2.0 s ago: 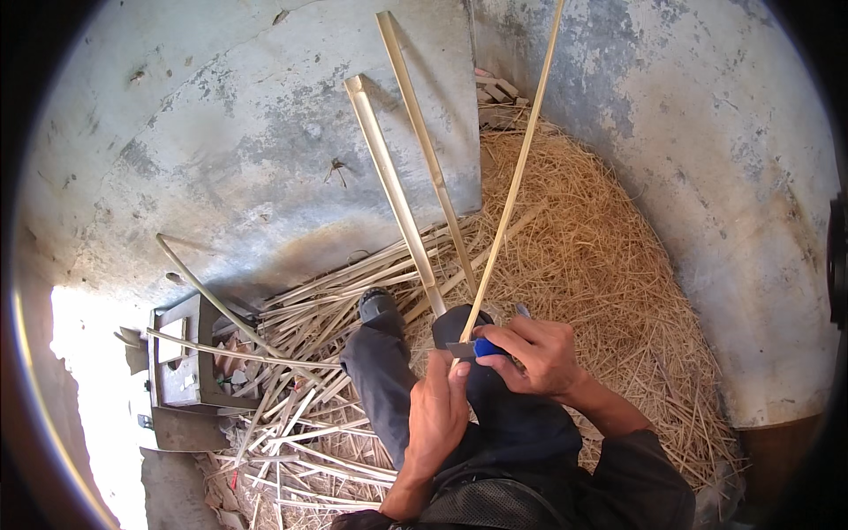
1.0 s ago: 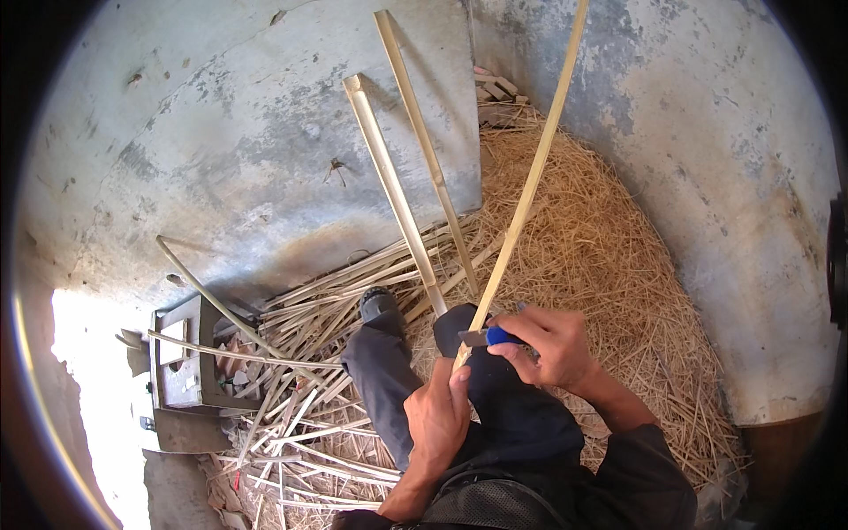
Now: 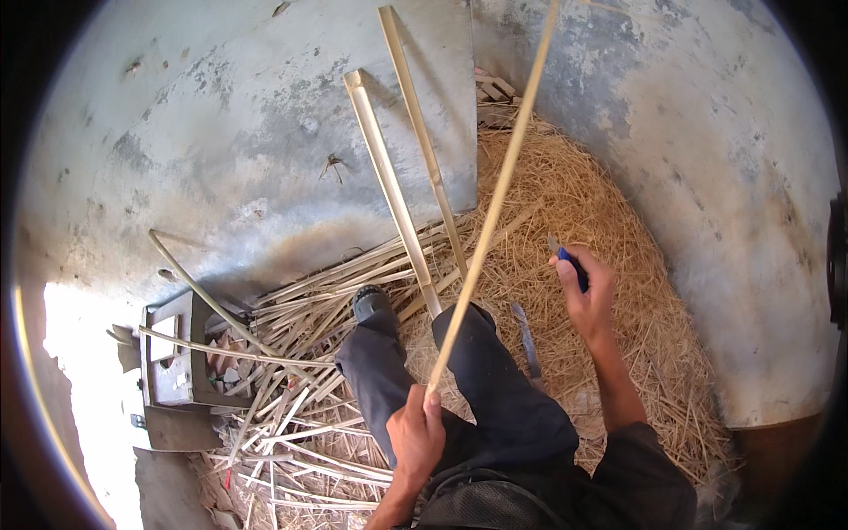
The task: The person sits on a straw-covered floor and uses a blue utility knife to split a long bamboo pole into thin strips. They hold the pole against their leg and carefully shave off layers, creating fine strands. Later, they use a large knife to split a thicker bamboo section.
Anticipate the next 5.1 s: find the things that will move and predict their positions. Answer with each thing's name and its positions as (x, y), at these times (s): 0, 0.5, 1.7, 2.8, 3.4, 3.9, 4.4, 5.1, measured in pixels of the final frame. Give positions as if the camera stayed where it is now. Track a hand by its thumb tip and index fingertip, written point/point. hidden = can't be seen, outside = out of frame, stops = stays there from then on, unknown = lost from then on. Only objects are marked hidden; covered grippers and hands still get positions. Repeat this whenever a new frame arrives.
long bamboo strip: (497, 205) (538, 229) (527, 220) (532, 221) (534, 215) (538, 216) (537, 240) (543, 227)
blue utility knife: (568, 261) (524, 309) (490, 355) (521, 334) (488, 362) (496, 347) (550, 311) (496, 361)
left hand: (433, 392)/(430, 403) (462, 377)/(442, 380) (481, 362)/(450, 368) (471, 379)/(448, 385) (474, 370)/(469, 376) (471, 376)/(463, 386) (468, 392)/(447, 402) (475, 375)/(448, 388)
right hand: (557, 262)/(556, 257) (491, 319)/(481, 294) (482, 367)/(490, 343) (506, 345)/(515, 326) (479, 375)/(491, 350) (496, 346)/(507, 327) (533, 315)/(540, 303) (487, 371)/(500, 346)

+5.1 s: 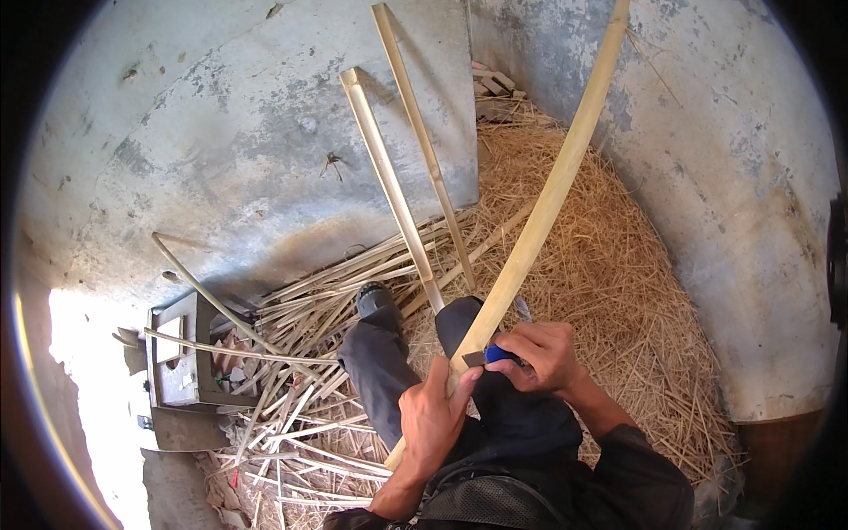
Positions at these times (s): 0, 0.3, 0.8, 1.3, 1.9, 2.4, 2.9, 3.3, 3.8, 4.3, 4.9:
long bamboo strip: (542, 220) (537, 219) (540, 237) (539, 225) (532, 218) (524, 210) (527, 208) (537, 270) (538, 223) (532, 213) (517, 225)
blue utility knife: (496, 355) (501, 339) (599, 234) (538, 296) (535, 291) (497, 351) (494, 345) (580, 237) (508, 342) (496, 345) (499, 332)
left hand: (475, 370)/(448, 382) (472, 374)/(446, 383) (457, 403)/(444, 418) (445, 384)/(451, 431) (461, 372)/(485, 397) (470, 367)/(470, 362) (469, 366)/(456, 360) (468, 404)/(458, 404) (477, 376)/(459, 379) (474, 374)/(457, 377) (462, 387)/(444, 392)
right hand: (486, 365)/(499, 340) (497, 342)/(509, 321) (590, 235)/(581, 231) (515, 303)/(496, 286) (508, 293)/(500, 275) (487, 363)/(494, 340) (485, 359)/(497, 335) (573, 238)/(572, 233) (494, 353)/(504, 335) (488, 355)/(497, 336) (494, 336)/(502, 320)

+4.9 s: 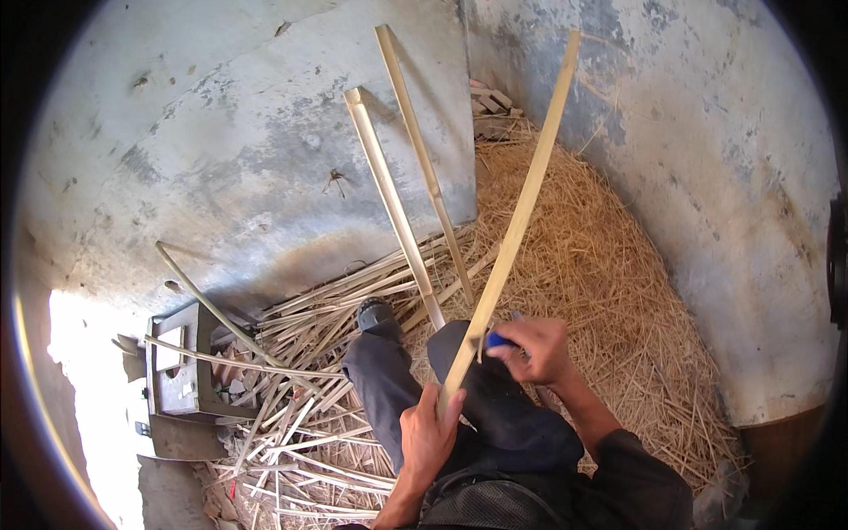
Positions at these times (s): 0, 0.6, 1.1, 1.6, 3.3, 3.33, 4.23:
long bamboo strip: (513, 238) (530, 278) (528, 297) (534, 287) (528, 229) (528, 229) (535, 267)
blue utility knife: (497, 341) (584, 239) (600, 199) (602, 227) (502, 338) (502, 337) (557, 286)
left hand: (461, 395)/(444, 400) (450, 433)/(434, 439) (442, 446)/(435, 447) (439, 425)/(441, 443) (476, 364)/(464, 372) (476, 365)/(464, 373) (468, 391)/(444, 387)
right hand: (491, 344)/(499, 329) (573, 238)/(576, 234) (592, 194)/(593, 193) (607, 207)/(590, 215) (493, 348)/(506, 330) (494, 347)/(506, 329) (531, 289)/(525, 280)

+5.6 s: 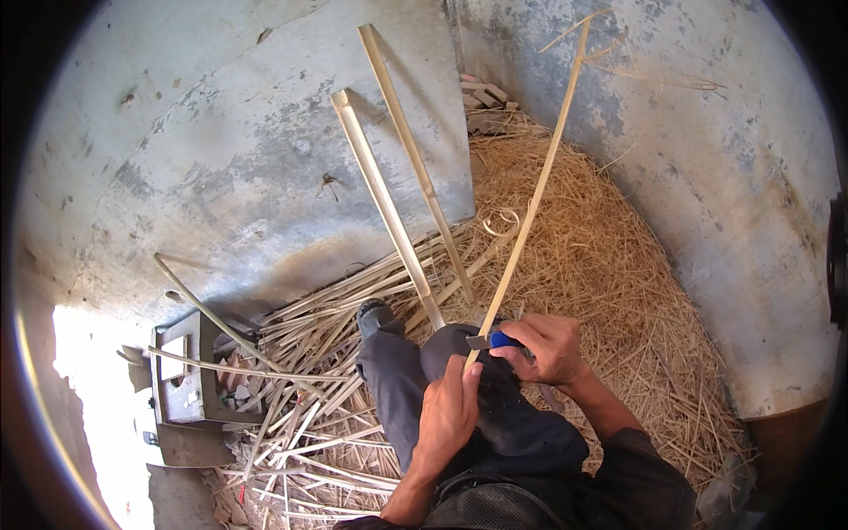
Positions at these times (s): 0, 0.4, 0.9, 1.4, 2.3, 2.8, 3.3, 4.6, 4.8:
long bamboo strip: (529, 219) (539, 275) (532, 293) (514, 223) (520, 211) (526, 246) (514, 272) (504, 250) (512, 268)
blue utility knife: (501, 341) (577, 230) (594, 211) (516, 337) (491, 346) (526, 293) (578, 236) (493, 334) (541, 274)
left hand: (477, 366)/(469, 374) (476, 411)/(465, 418) (456, 423)/(447, 432) (469, 371)/(459, 381) (462, 368)/(475, 390) (464, 392)/(472, 415) (441, 412)/(449, 431) (465, 376)/(448, 377) (465, 394)/(447, 396)
right hand: (492, 351)/(501, 329) (570, 230)/(570, 225) (585, 203)/(578, 207) (504, 340)/(511, 323) (483, 355)/(495, 338) (517, 297)/(524, 282) (569, 235)/(565, 240) (486, 345)/(498, 325) (519, 292)/(528, 281)

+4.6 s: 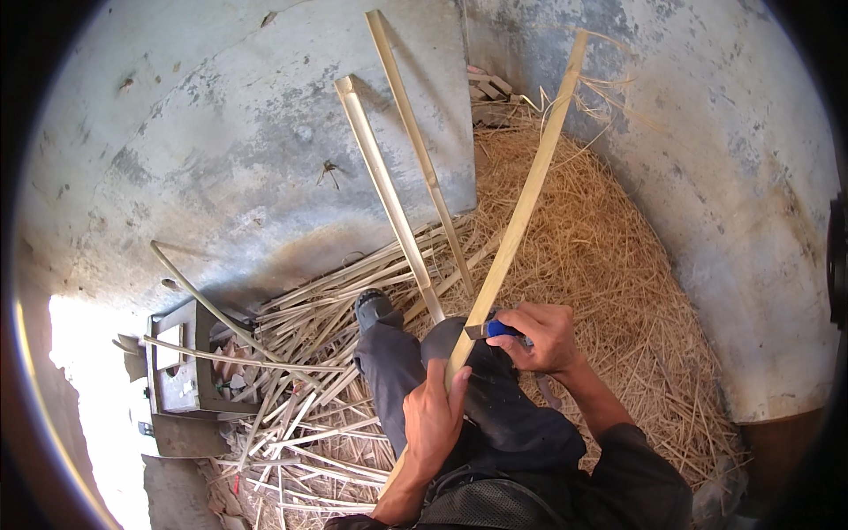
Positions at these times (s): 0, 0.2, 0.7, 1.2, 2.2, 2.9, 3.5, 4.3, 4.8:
long bamboo strip: (510, 244) (517, 262) (516, 296) (523, 272) (544, 263) (519, 210) (508, 204) (500, 201) (505, 208)
blue utility knife: (497, 329) (547, 269) (592, 202) (588, 240) (587, 241) (501, 351) (492, 354) (489, 354) (527, 311)
left hand: (467, 371)/(449, 372) (466, 389)/(447, 391) (451, 420)/(435, 424) (448, 386)/(457, 411) (450, 414)/(424, 386) (470, 369)/(445, 366) (472, 361)/(463, 363) (469, 362)/(451, 384) (477, 379)/(463, 386)
right hand: (489, 340)/(502, 320) (525, 287)/(533, 276) (582, 193)/(586, 206) (585, 223)/(573, 226) (565, 242)/(548, 225) (487, 362)/(495, 337) (480, 367)/(492, 342) (481, 364)/(494, 341) (523, 315)/(532, 300)

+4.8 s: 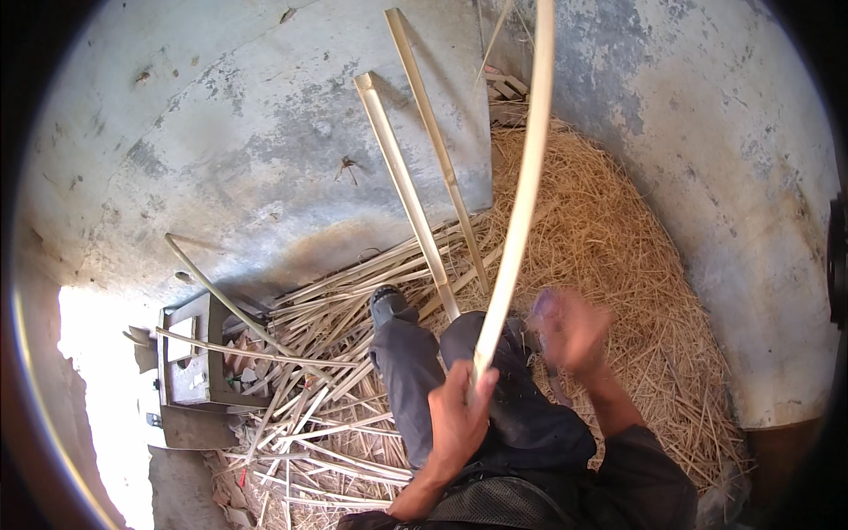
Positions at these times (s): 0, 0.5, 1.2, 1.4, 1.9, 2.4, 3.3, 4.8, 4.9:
long bamboo strip: (523, 205) (500, 213) (529, 209) (534, 215) (523, 215) (530, 209) (518, 206) (533, 202) (534, 203)
blue utility knife: (543, 307) (525, 340) (502, 351) (512, 337) (556, 306) (502, 354) (552, 298) (504, 346) (504, 347)
left hand: (493, 375)/(479, 381) (476, 365)/(460, 370) (485, 362)/(465, 372) (486, 370)/(468, 378) (479, 376)/(463, 388) (485, 362)/(468, 365) (473, 375)/(456, 388) (490, 352)/(477, 349) (489, 353)/(476, 351)
right hand: (540, 311)/(549, 296) (516, 347)/(526, 326) (492, 365)/(504, 340) (516, 332)/(527, 313) (546, 311)/(551, 297) (491, 366)/(502, 342) (534, 306)/(527, 288) (496, 356)/(505, 335) (497, 356)/(504, 337)

